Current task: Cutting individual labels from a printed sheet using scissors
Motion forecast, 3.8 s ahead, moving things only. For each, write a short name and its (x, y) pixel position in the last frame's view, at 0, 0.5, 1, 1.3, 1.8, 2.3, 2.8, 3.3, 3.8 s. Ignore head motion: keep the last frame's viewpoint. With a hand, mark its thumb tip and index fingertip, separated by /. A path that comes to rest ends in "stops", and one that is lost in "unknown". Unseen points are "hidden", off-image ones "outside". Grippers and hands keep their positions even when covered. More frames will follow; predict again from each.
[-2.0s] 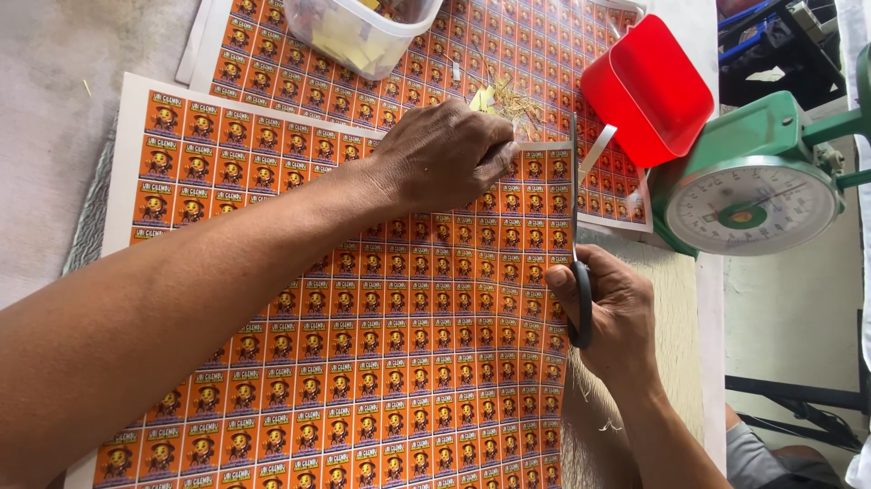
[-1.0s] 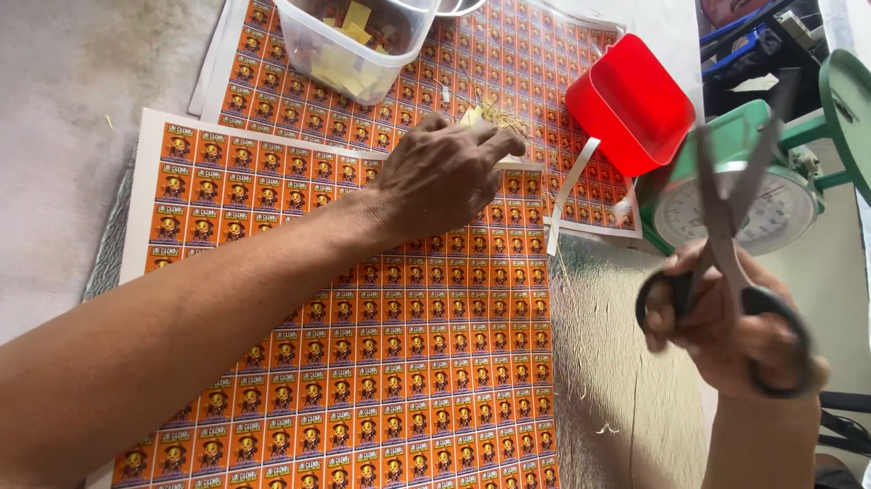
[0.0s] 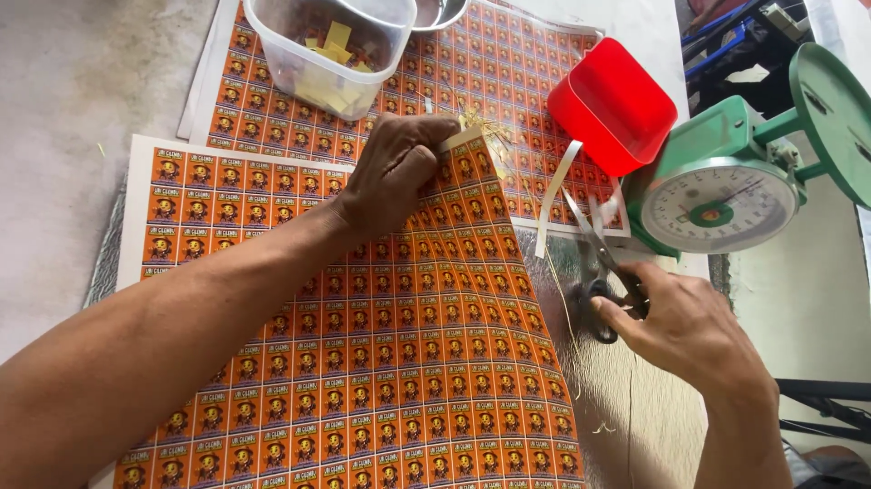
thin paper trimming: (565, 310) (565, 310) (550, 272) (551, 258) (611, 39) (576, 103) (602, 91) hidden hidden
left hand: (438, 154)/(426, 176) (444, 165)/(423, 175) (445, 162)/(452, 184) (446, 167)/(452, 186) (452, 167)/(432, 183) (453, 167)/(437, 176) (456, 163)/(474, 175) (479, 160)/(473, 173) (489, 170)/(471, 173)
right hand: (597, 307)/(613, 280) (559, 247)/(563, 207) (535, 211)/(541, 205) (539, 207)/(538, 214) (617, 49)/(610, 61) (586, 121)/(599, 128) (571, 127)/(573, 114) (603, 189)/(608, 152) (626, 341)/(643, 278)

